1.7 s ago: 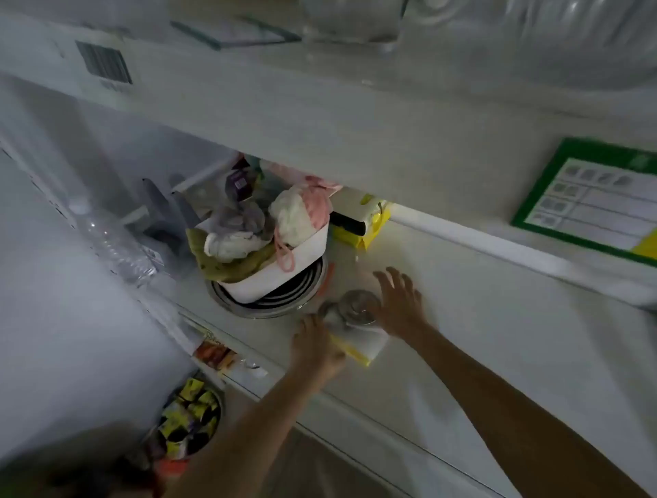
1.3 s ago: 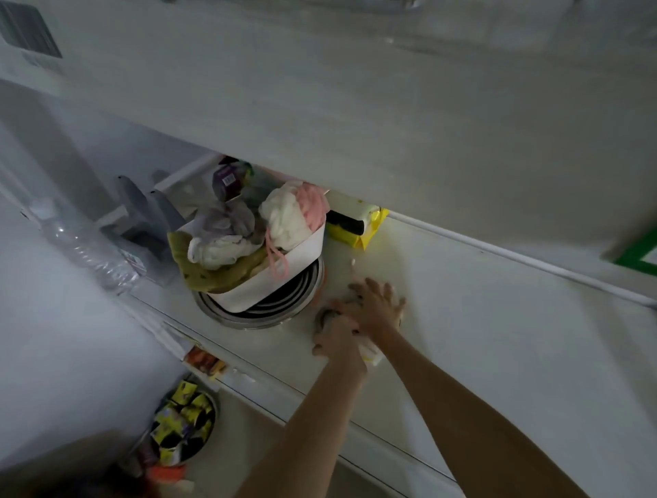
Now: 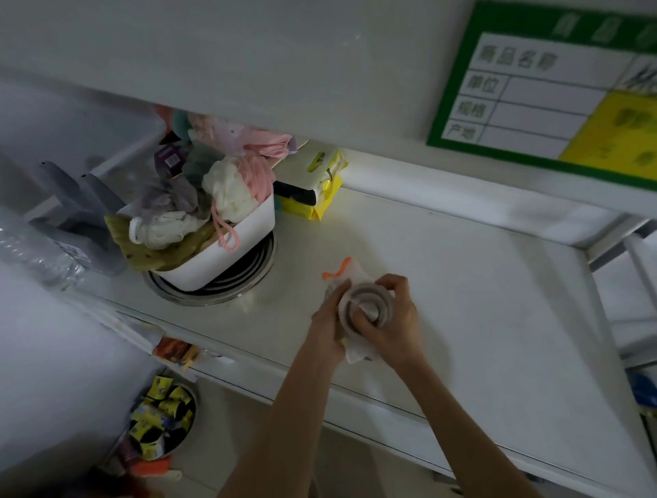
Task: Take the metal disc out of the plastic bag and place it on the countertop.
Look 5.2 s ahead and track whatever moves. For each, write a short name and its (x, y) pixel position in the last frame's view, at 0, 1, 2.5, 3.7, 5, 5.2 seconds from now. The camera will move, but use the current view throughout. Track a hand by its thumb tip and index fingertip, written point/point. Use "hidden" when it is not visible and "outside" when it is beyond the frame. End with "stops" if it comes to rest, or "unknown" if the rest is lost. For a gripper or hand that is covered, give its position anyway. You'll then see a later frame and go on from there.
small metal sink strainer disc: (368, 307) (416, 306) (437, 275) stops
medium metal sink strainer disc: hidden hidden (400, 365) (419, 351) (431, 319) (431, 319)
translucent bag with yellow trim: hidden hidden hidden (413, 320) (399, 365) (406, 375)
translucent bag with pink trim: hidden hidden (415, 317) (370, 310) (375, 310) (387, 316)
translucent bag with orange trim: (347, 283) (372, 322) (367, 319) (348, 339) (354, 326) (367, 330)
translucent bag with yellow trim: hidden (379, 343) (371, 336) (367, 338) (361, 332) (372, 336)
left hand: (353, 281)/(359, 297) (405, 321)/(386, 309) (406, 328)/(387, 310) (372, 331)/(356, 325) (364, 322)/(362, 320) (376, 325)/(382, 320)
right hand: (349, 313)/(376, 285) (407, 299)/(403, 309) (485, 298)/(478, 312) (428, 363)/(419, 354) (465, 321)/(469, 312) (422, 332)/(411, 330)

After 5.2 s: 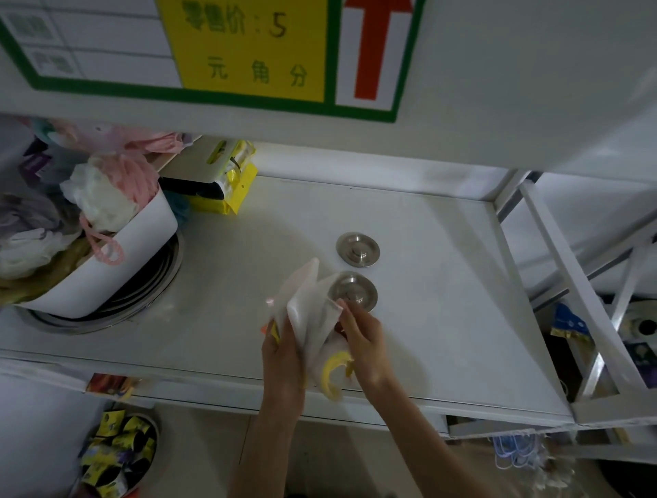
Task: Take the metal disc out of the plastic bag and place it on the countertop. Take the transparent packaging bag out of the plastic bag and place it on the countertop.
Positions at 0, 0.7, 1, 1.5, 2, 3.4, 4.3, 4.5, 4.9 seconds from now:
translucent bag with yellow trim: (328, 354) (294, 365) (294, 361) (329, 342) (339, 320) (427, 270) (425, 258) stops
translucent bag with pink trim: (303, 300) (281, 306) (283, 306) (307, 284) (288, 291) (311, 298) (430, 300) (452, 307) (508, 333)
translucent bag with orange trim: (282, 318) (276, 311) (273, 308) (267, 302) (255, 321) (266, 315) (378, 303) (378, 307) (353, 303)
translucent bag with yellow trim: (291, 323) (265, 321) (263, 318) (288, 302) (281, 313) (293, 313) (398, 320) (399, 321) (359, 311)
left hand: (291, 311)/(300, 305) (261, 321)/(274, 330) (262, 310)/(275, 318) (295, 284)/(294, 284) (276, 299)/(277, 303) (286, 300)/(292, 304) (429, 313)/(411, 328) (408, 297)/(412, 302) (353, 287)/(360, 307)
right hand: (336, 309)/(325, 310) (369, 333)/(366, 336) (363, 340)/(365, 335) (358, 310)/(367, 315) (340, 336)/(340, 339) (409, 279)/(417, 262) (444, 287)/(435, 289) (474, 291)/(457, 300) (463, 329)/(453, 304)

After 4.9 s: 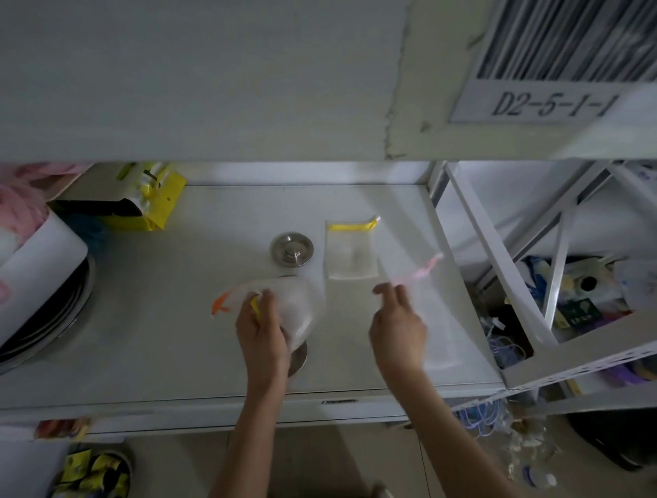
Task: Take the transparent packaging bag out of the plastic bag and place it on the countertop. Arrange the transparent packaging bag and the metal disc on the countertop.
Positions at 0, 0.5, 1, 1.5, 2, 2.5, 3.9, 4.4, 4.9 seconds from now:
translucent bag with pink trim: (423, 313) (393, 325) (361, 338) stops
translucent bag with orange trim: (269, 306) (321, 310) (382, 295) (417, 246) (407, 255) stops
translucent bag with yellow trim: (273, 314) (302, 325) (341, 329) (341, 362) (376, 322) (441, 329) (427, 340) stops
left hand: (266, 290)/(272, 310) (312, 296)/(314, 306) (355, 311)/(332, 335) (340, 331)/(333, 355) (361, 302)/(372, 312) (379, 321)/(381, 297) (373, 356)/(357, 323) (380, 332)/(363, 291) (371, 282)/(354, 259)
right hand: (389, 315)/(378, 291) (358, 285)/(335, 292) (396, 275)/(382, 274) (416, 219)/(425, 224) (408, 266)/(377, 285) (472, 314)/(463, 324) (407, 342)/(416, 310) (414, 310)/(422, 285) (392, 279)/(401, 257)

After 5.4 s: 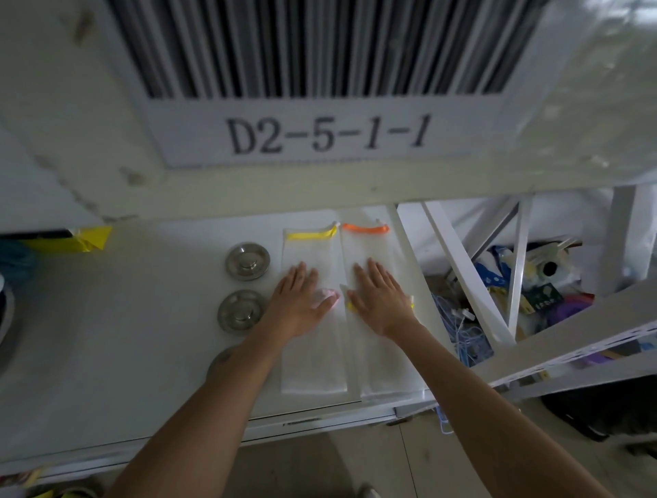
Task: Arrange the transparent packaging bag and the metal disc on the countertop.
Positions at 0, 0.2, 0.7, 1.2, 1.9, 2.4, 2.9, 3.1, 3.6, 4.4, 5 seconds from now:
small metal sink strainer disc: (247, 262) (247, 262) (247, 262) (247, 262) (247, 262) (247, 262) (244, 262) (244, 261) (235, 256) stops
left hand: (333, 296)/(311, 267) (334, 293)/(313, 263) (334, 378)/(322, 348) (339, 381)/(324, 346) (337, 375)/(325, 338) (337, 365)/(325, 327) (257, 394)/(228, 356) (251, 402)/(231, 365) (249, 391)/(232, 364) (257, 377)/(226, 349) (255, 381)/(214, 348)
right hand: (350, 290)/(360, 262) (352, 289)/(361, 261) (356, 331)/(340, 303) (345, 325)/(341, 304) (369, 339)/(383, 305) (371, 338)/(388, 301) (236, 293)/(241, 262) (230, 294)/(236, 264) (231, 294)/(235, 262) (248, 317)/(245, 287) (252, 317)/(246, 288)

